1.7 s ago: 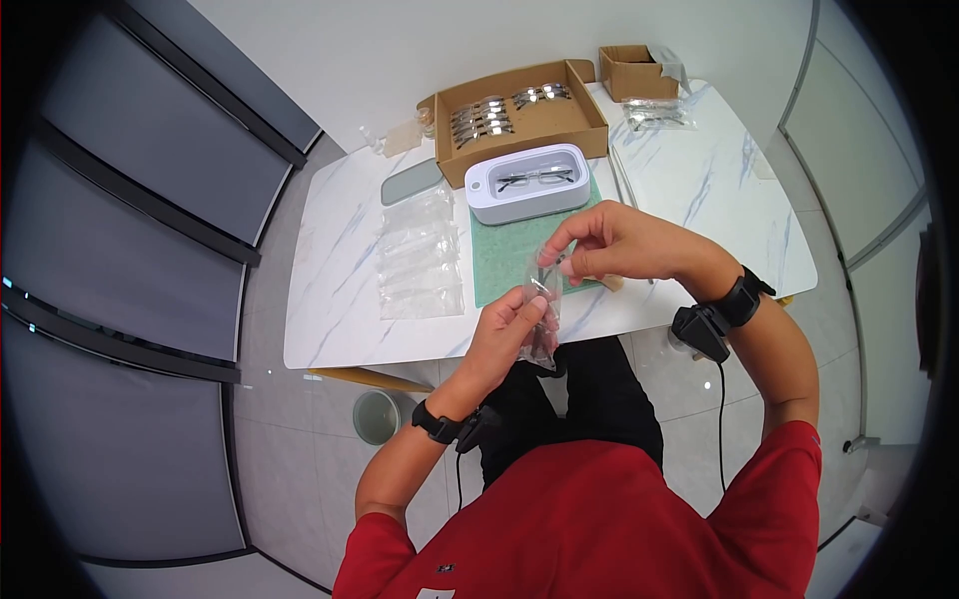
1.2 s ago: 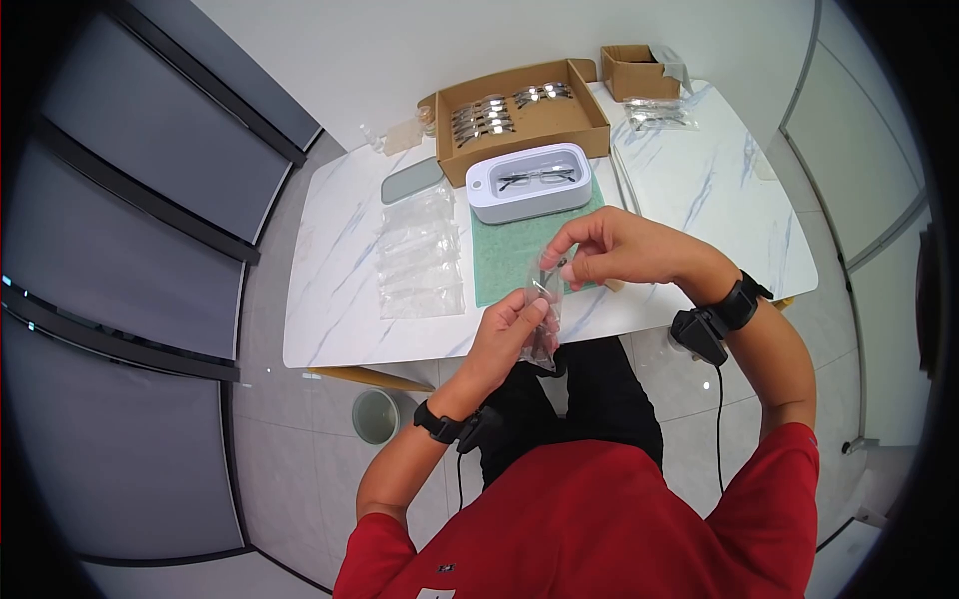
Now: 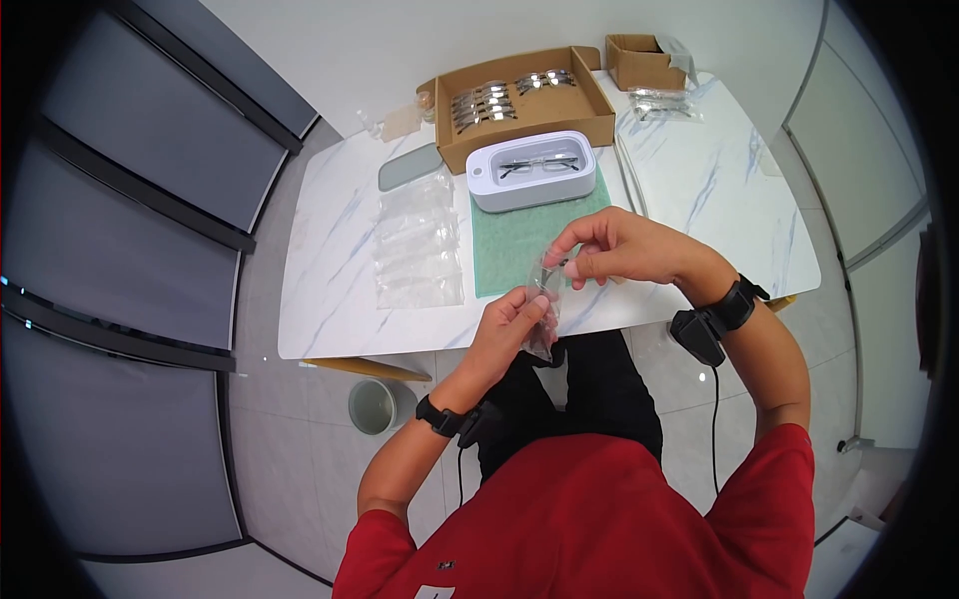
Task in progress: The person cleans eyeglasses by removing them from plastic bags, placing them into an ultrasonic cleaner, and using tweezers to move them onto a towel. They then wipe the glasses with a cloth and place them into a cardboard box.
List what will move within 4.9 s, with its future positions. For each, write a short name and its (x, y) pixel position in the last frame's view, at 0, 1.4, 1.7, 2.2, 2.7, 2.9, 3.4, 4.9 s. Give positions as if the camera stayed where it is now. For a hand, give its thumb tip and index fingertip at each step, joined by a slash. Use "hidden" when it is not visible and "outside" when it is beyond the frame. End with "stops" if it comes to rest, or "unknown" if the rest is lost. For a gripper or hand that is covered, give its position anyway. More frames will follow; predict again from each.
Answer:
eyeglasses in clear plastic bag: (544, 305) (544, 295) (542, 295) (538, 293) (539, 301) (540, 299) (540, 300) (545, 326)

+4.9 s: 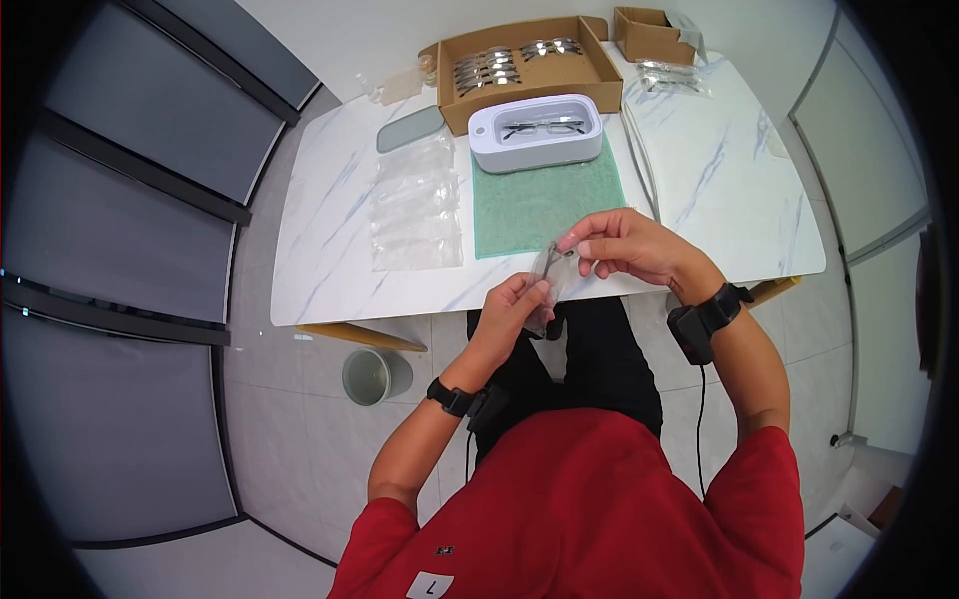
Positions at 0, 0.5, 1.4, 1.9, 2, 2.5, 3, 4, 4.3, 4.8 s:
eyeglasses in clear plastic bag: (548, 286) (550, 289) (541, 290) (527, 287) (526, 289) (521, 297) (514, 312) (527, 368) (547, 392) (565, 392)
left hand: (541, 283)/(550, 286) (542, 287)/(550, 288) (530, 292)/(543, 292) (511, 290)/(535, 295) (509, 291)/(535, 294) (509, 308)/(527, 304) (508, 314)/(524, 313) (491, 370)/(509, 354) (510, 392)/(528, 376) (530, 389)/(549, 375)
right hand: (580, 249)/(564, 246) (581, 256)/(564, 251) (578, 244)/(560, 248) (564, 233)/(545, 239) (556, 231)/(542, 235) (542, 243)/(530, 250) (536, 281)/(520, 278) (568, 360)/(560, 346) (595, 384)/(587, 374) (606, 378)/(598, 371)

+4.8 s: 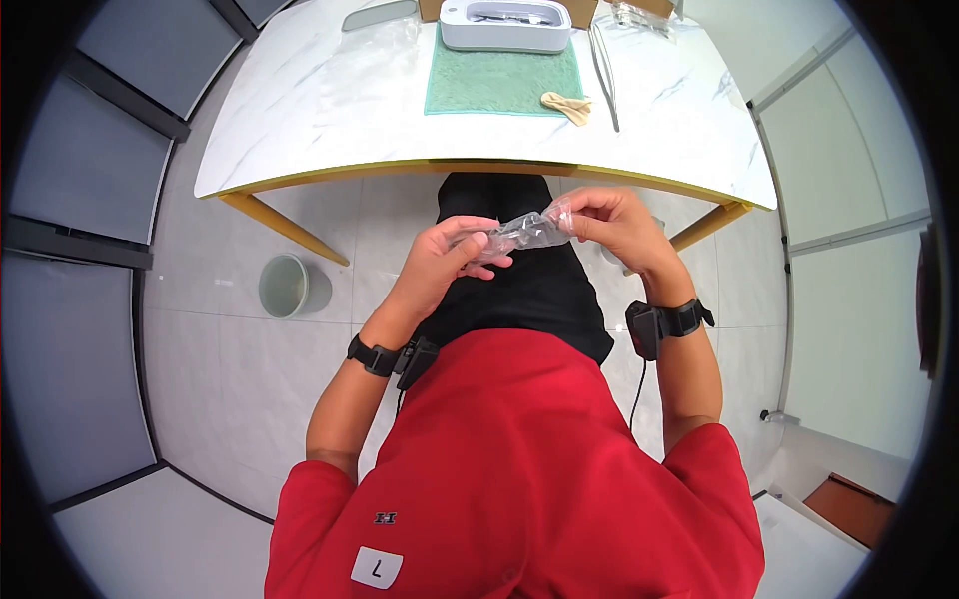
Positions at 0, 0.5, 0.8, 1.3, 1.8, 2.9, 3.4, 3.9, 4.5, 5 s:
eyeglasses in clear plastic bag: (514, 237) (539, 168) (573, 150) (615, 143) (646, 125) (651, 40) (655, 44) (655, 44) (664, 48) (669, 53)
left hand: (475, 226)/(495, 223) (485, 172)/(509, 184) (516, 155)/(536, 166) (570, 146)/(577, 151) (606, 138)/(612, 137) (497, 137)/(479, 103) (501, 136)/(480, 103) (505, 134)/(480, 104) (498, 139)/(482, 103) (499, 140)/(484, 106)
right hand: (563, 219)/(552, 215) (591, 157)/(583, 158) (615, 149)/(614, 140) (644, 159)/(648, 152) (670, 158)/(666, 148) (683, 47)/(688, 51) (674, 53)/(693, 52) (680, 52)/(702, 54) (697, 60)/(702, 58) (708, 61)/(708, 58)

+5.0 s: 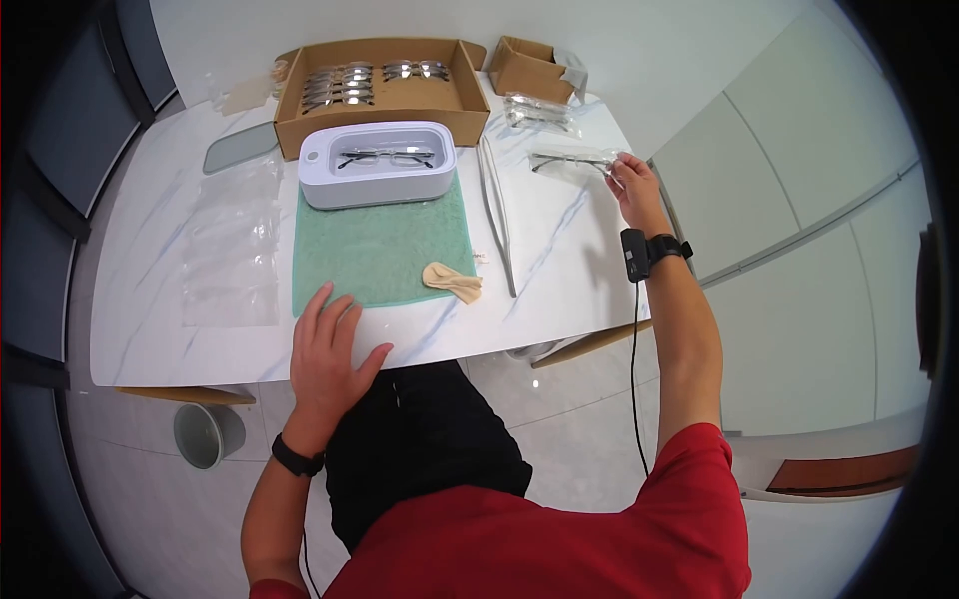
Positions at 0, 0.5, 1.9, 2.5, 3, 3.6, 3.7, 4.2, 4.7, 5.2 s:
eyeglasses in clear plastic bag: (572, 162) (609, 155) (553, 168) (549, 143) (533, 141) stops
long metal tweezers: (496, 214) (496, 214) (496, 214) (496, 214) (496, 214) (496, 214) (496, 214) (535, 203) (455, 159) (442, 150)
right hand: (616, 162)/(616, 156) (636, 130)/(636, 125) (590, 165)/(592, 159) (578, 136)/(584, 133) (553, 148)/(558, 137) (458, 283)/(455, 259) (475, 246)/(481, 215) (540, 215)/(539, 206) (525, 185)/(513, 159) (508, 167)/(492, 148)

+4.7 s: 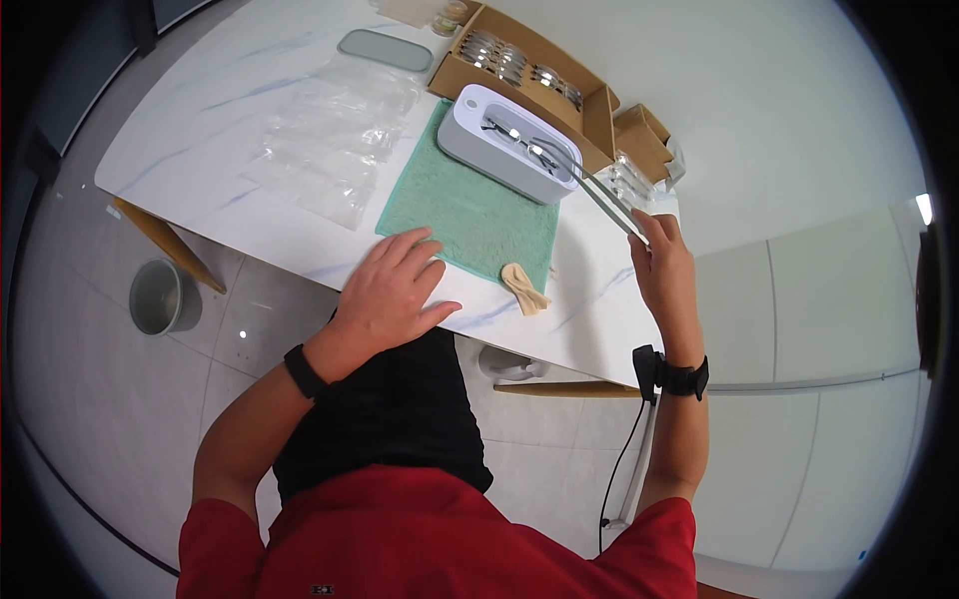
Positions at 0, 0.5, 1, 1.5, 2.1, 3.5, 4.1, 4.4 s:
long metal tweezers: (595, 189) (588, 175) (620, 184) (566, 241) (615, 109) (634, 123) (593, 177) (709, 188)
thin dark-framed eyeglasses: (521, 144) (528, 138) (554, 116) (492, 214) stops
thin dark-framed eyeglasses: (556, 87) (556, 87) (556, 87) (556, 87) (556, 87) (582, 84) (522, 144) (520, 144)
right hand: (635, 240)/(637, 217) (628, 219)/(627, 199) (657, 245)/(657, 223) (628, 288)/(625, 260) (642, 131)/(643, 128) (666, 163)/(664, 150) (646, 221)/(643, 197) (689, 223)/(695, 217)

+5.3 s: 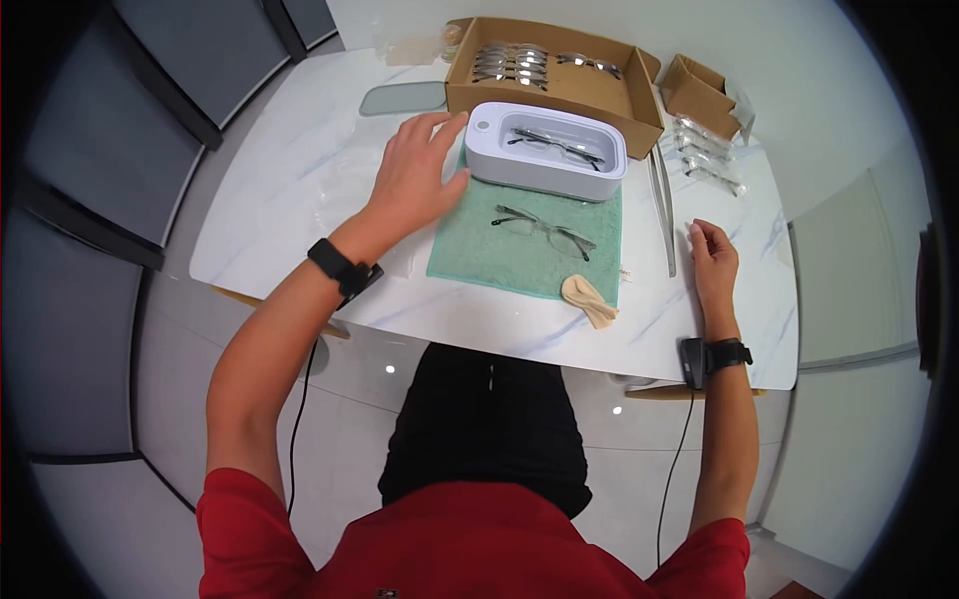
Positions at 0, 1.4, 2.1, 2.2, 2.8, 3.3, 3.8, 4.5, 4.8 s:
thin dark-framed eyeglasses: (544, 231) (544, 231) (555, 239) (556, 245) (550, 258) (564, 255) stops
small beige wiping cloth: (587, 299) (587, 299) (586, 293) (590, 282) (554, 253) (530, 264) (542, 257) (605, 241) (555, 251)
left hand: (461, 173)/(465, 121) (498, 224)/(507, 195) (514, 250)/(505, 236) (517, 252)/(506, 244) (512, 253)/(514, 254) (512, 231)/(524, 254) (520, 242)/(523, 253) (521, 254)/(517, 254) (520, 252)/(519, 255)
right hand: (694, 228)/(694, 223) (706, 246)/(705, 226) (594, 305)/(592, 292) (599, 302)/(598, 282) (560, 274)/(557, 257) (542, 286)/(537, 277) (557, 279)/(551, 264) (611, 257)/(605, 245) (569, 272)/(562, 256)

